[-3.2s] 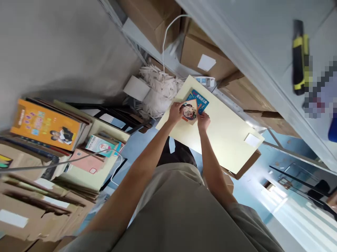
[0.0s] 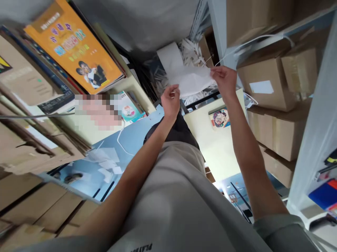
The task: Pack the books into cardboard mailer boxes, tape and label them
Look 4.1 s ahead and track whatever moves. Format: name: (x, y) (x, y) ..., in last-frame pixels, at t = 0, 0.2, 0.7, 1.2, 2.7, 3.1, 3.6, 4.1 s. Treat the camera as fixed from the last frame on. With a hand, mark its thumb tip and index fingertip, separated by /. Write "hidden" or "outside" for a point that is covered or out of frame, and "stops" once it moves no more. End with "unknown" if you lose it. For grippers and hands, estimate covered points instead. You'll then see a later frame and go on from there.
white foam wrap sheet: (192, 80) (195, 85) (191, 77) (195, 78) (233, 151) (220, 152) (213, 143) (213, 144)
left hand: (181, 85)/(179, 85) (201, 96)/(191, 84) (184, 68)/(178, 81) (179, 78)/(176, 89) (215, 154)/(210, 147) (215, 151)/(215, 136) (206, 147)/(212, 134) (207, 131)/(210, 128)
right hand: (207, 68)/(210, 70) (211, 71)/(213, 71) (210, 89)/(211, 88) (206, 90)/(203, 89) (238, 161)/(231, 148) (227, 168)/(224, 164) (215, 162)/(217, 160) (211, 128)/(208, 130)

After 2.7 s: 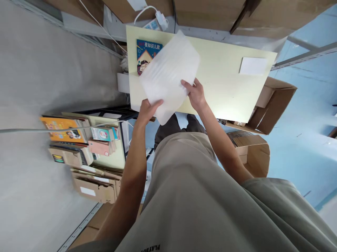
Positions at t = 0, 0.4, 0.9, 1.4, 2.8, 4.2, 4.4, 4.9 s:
blue children's book: (147, 56) (147, 56) (147, 56) (147, 56) (193, 79) (206, 92) stops
white foam wrap sheet: (170, 76) (187, 91) (178, 93) (179, 93) (175, 90) (190, 92) stops
left hand: (163, 100)/(160, 99) (177, 96)/(165, 86) (176, 103)/(168, 88) (157, 91)/(160, 86) (189, 74)/(188, 82) (201, 95)/(197, 90) stops
right hand: (182, 76)/(184, 74) (226, 95)/(224, 95) (210, 105)/(213, 101) (159, 84)/(160, 89) (208, 85)/(201, 91) (204, 97)/(202, 100) (205, 95)/(203, 100) (214, 89)/(216, 94)

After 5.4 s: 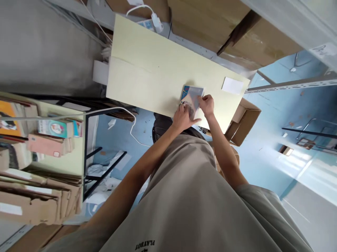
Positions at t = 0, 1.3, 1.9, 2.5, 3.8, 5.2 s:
blue children's book: (191, 101) (170, 98) (165, 99) stops
white foam wrap sheet: (178, 97) (162, 95) (157, 96) stops
yellow and black utility knife: hidden hidden outside outside (163, 90) (160, 100)
left hand: (196, 116)/(188, 106) (157, 103)/(158, 104) (153, 91)/(159, 83) outside (155, 96)/(160, 84) (160, 100)/(161, 80)
right hand: (197, 95)/(201, 99) (167, 88)/(165, 79) (161, 88)/(162, 76) outside (158, 93)/(165, 85) (156, 105)/(162, 95)

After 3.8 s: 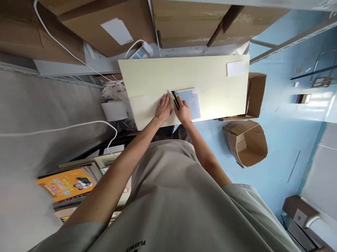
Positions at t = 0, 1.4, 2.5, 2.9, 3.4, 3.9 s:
yellow and black utility knife: (176, 100) (178, 110) (184, 88) outside outside outside
left hand: (173, 109)/(172, 96) (177, 110)/(170, 92) (169, 93)/(170, 80) outside (174, 109)/(176, 104) (183, 109)/(180, 105)
right hand: (176, 105)/(177, 95) (178, 116)/(178, 105) (184, 98)/(187, 77) outside (186, 86)/(186, 83) (186, 101)/(190, 100)

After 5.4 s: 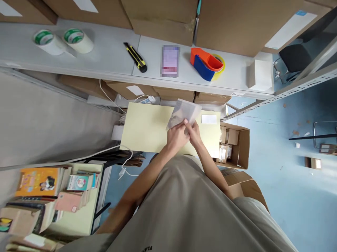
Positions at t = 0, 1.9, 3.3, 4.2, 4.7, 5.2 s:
blue children's book: (184, 117) (136, 119) stops
white foam wrap sheet: (184, 115) (136, 119) stops
left hand: (189, 131)/(191, 123) (131, 122)/(133, 121) (77, 195)/(81, 191) outside unknown
right hand: (184, 120)/(183, 119) (143, 122)/(148, 116) (91, 178)/(100, 169) outside outside outside

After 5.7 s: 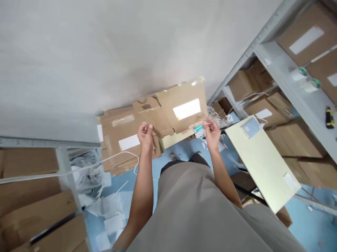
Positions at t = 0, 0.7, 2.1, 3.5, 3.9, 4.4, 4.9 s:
cardboard mailer box: (174, 111) (274, 160) (282, 156) (281, 157) (281, 158) (277, 157) (281, 157)
left hand: (152, 124)/(147, 126) (249, 142)/(249, 139) (277, 143)/(276, 140) (276, 150)/(277, 146) (278, 148)/(274, 147) (274, 145)/(266, 142) (278, 147)/(270, 145)
right hand: (204, 123)/(205, 119) (291, 181)/(287, 183) (298, 170)/(292, 169) (293, 168)/(289, 164) (298, 168)/(287, 166) (296, 167)/(286, 169) (297, 167)/(288, 170)

